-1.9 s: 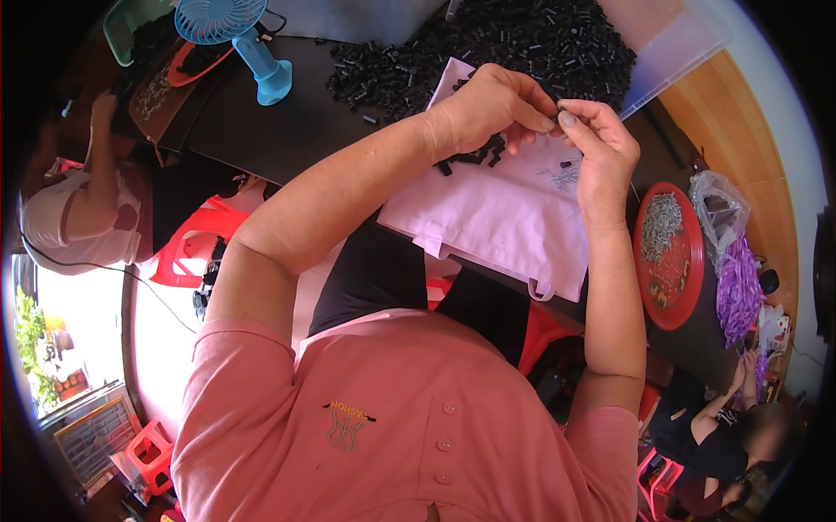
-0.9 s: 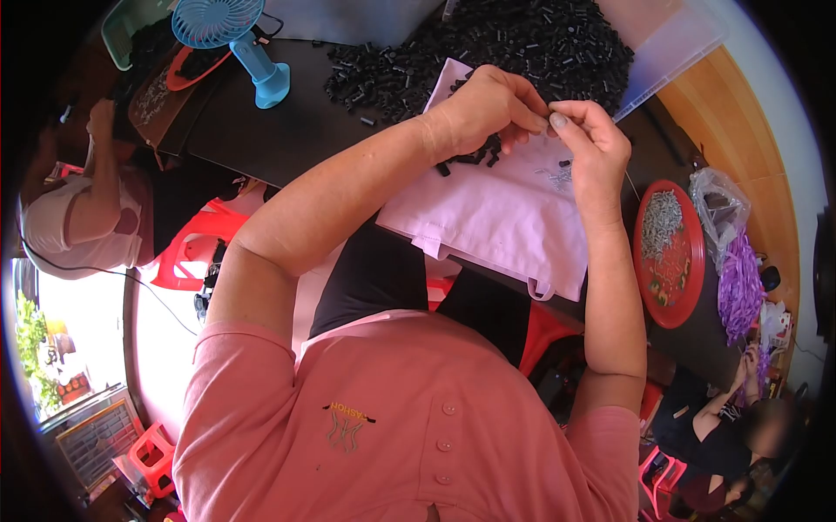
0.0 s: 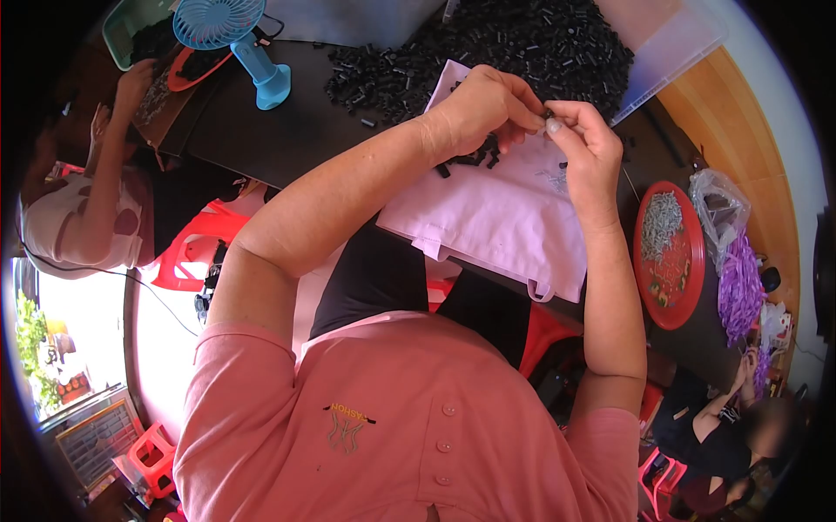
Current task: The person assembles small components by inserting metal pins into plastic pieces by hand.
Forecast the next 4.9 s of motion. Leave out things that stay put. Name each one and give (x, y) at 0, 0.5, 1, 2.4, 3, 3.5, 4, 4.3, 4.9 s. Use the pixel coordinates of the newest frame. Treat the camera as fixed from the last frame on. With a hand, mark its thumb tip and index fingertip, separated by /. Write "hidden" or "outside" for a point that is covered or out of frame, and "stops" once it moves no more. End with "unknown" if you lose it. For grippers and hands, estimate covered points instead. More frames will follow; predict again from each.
right hand: (551, 121)/(549, 108) (536, 130)/(544, 105) (528, 131)/(543, 105) (521, 133)/(541, 113) (523, 133)/(536, 112) stops

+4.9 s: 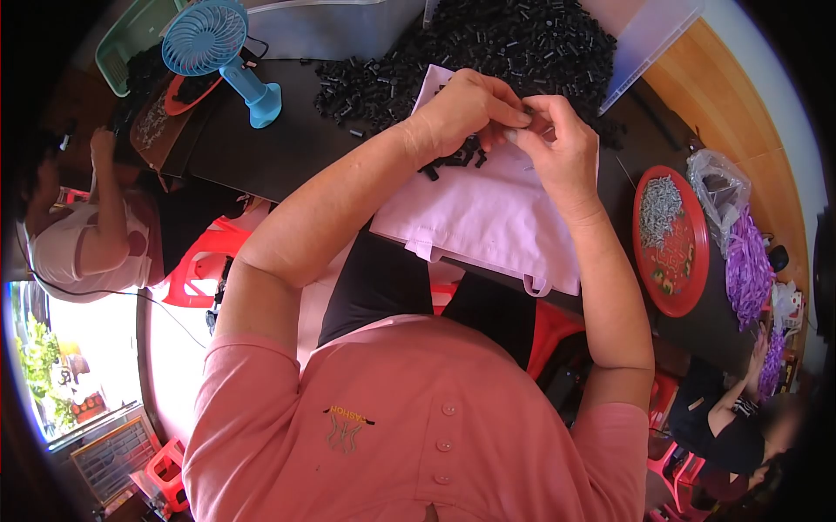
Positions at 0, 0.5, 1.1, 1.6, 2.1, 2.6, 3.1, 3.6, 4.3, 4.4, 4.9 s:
left hand: (524, 114)/(521, 118) (531, 111)/(531, 118) (528, 100)/(533, 117) (529, 116)/(528, 121) (529, 112)/(527, 121) (525, 104)/(529, 117) (516, 109)/(518, 129) (522, 113)/(517, 124) (521, 105)/(521, 110) (521, 103)/(520, 109) (496, 65)/(497, 72)
right hand: (512, 128)/(528, 104) (517, 123)/(537, 109) (518, 123)/(543, 112) (521, 126)/(536, 106) (523, 123)/(534, 105) (520, 122)/(539, 112) (519, 115)/(531, 111) (520, 116)/(529, 96) (526, 116)/(530, 87) (525, 118)/(528, 88) (516, 133)/(513, 127)

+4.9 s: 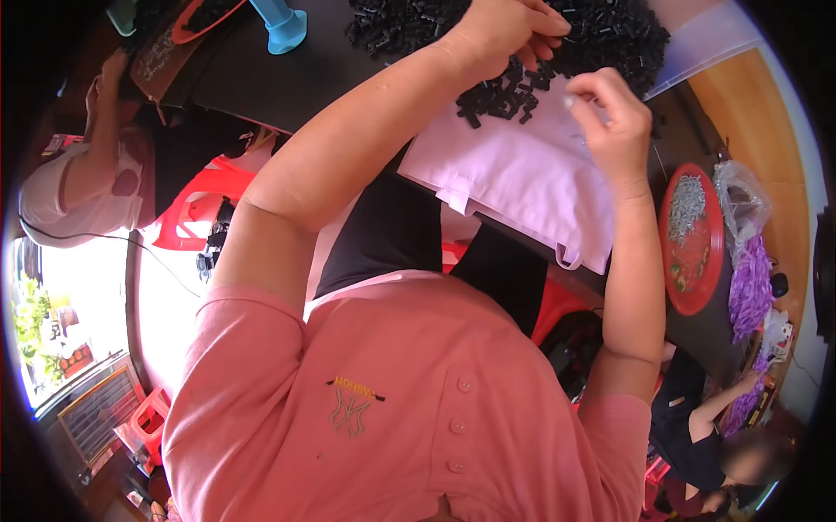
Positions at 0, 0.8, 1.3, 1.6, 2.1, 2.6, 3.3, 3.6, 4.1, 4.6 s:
small black plastic piece: hidden (584, 53) (592, 70) (593, 72) (594, 73) (593, 79) (593, 85) (596, 87) (594, 77) (592, 73)
left hand: (563, 23)/(562, 30) (575, 46)/(585, 52) (580, 59)/(592, 68) (582, 62)/(592, 69) (584, 65)/(590, 70) (587, 80)/(587, 77) (584, 90)/(585, 88) (587, 92)/(587, 91) (587, 77)/(586, 76) (585, 70)/(582, 74)
right hand: (573, 96)/(572, 88) (599, 79)/(597, 73) (609, 77)/(607, 66) (610, 76)/(608, 66) (610, 76)/(607, 67) (606, 81)/(604, 72) (614, 91)/(601, 72) (610, 93)/(603, 71) (600, 82)/(604, 62) (577, 84)/(595, 66)

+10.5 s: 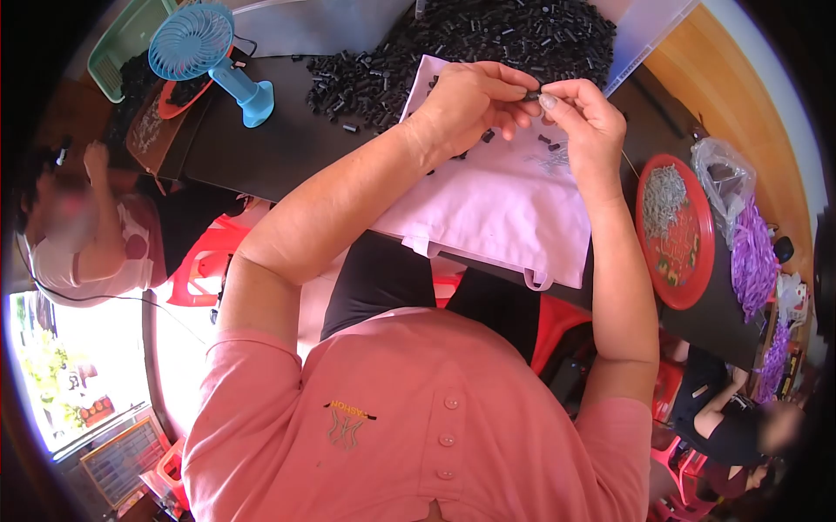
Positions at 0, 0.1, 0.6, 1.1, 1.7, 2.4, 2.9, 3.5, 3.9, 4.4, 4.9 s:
small black plastic piece: (533, 95) (536, 96) (540, 91) (537, 89) (539, 95) (520, 75) hidden hidden hidden hidden hidden
left hand: (519, 85)/(530, 86) (521, 89)/(531, 89) (527, 91)/(534, 89) (520, 80)/(525, 83) (533, 96)/(536, 92) (515, 72)/(517, 75) (508, 72)/(513, 74) (501, 66)/(504, 66) (495, 67)/(499, 67) stops
right hand: (546, 96)/(546, 92) (548, 94)/(549, 89) (548, 91)/(551, 88) (546, 93)/(550, 88) (550, 92)/(551, 87) (540, 99)/(535, 80) (460, 520)/outside outside outside outside (635, 477)/(630, 451)

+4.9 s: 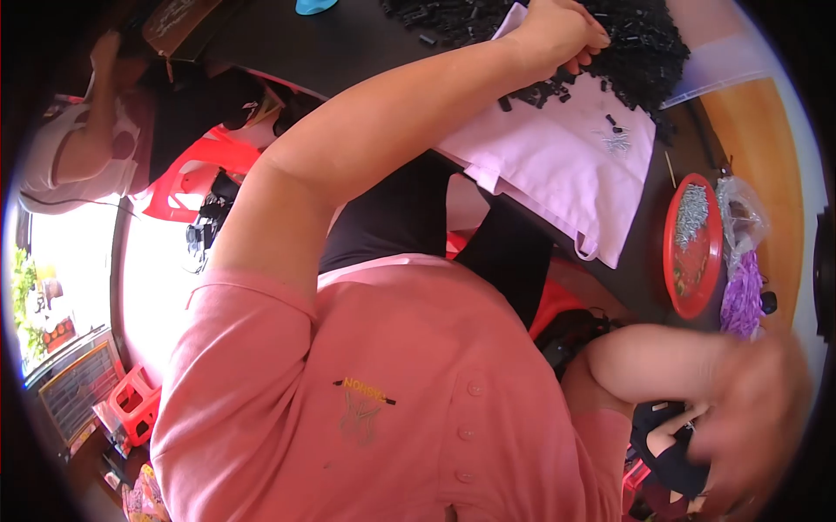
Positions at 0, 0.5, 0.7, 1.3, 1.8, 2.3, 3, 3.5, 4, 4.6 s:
small black plastic piece: hidden hidden hidden (629, 66) (629, 72) (631, 76) (626, 77) (642, 81) hidden hidden
left hand: (600, 37)/(601, 41) (609, 44)/(604, 44) (611, 49)/(606, 50) (625, 71)/(619, 73) (628, 80)/(623, 77) (630, 82)/(625, 80) (621, 73)/(616, 77) (643, 77)/(630, 85) unknown
right hand: (729, 434)/(735, 406) (617, 121)/(614, 111) (614, 106)/(613, 95) (640, 63)/(637, 55) (636, 71)/(633, 62) (641, 76)/(642, 69) (611, 73)/(633, 72) (620, 68)/(637, 80) (642, 67)/(657, 66) (646, 108)/(649, 104)

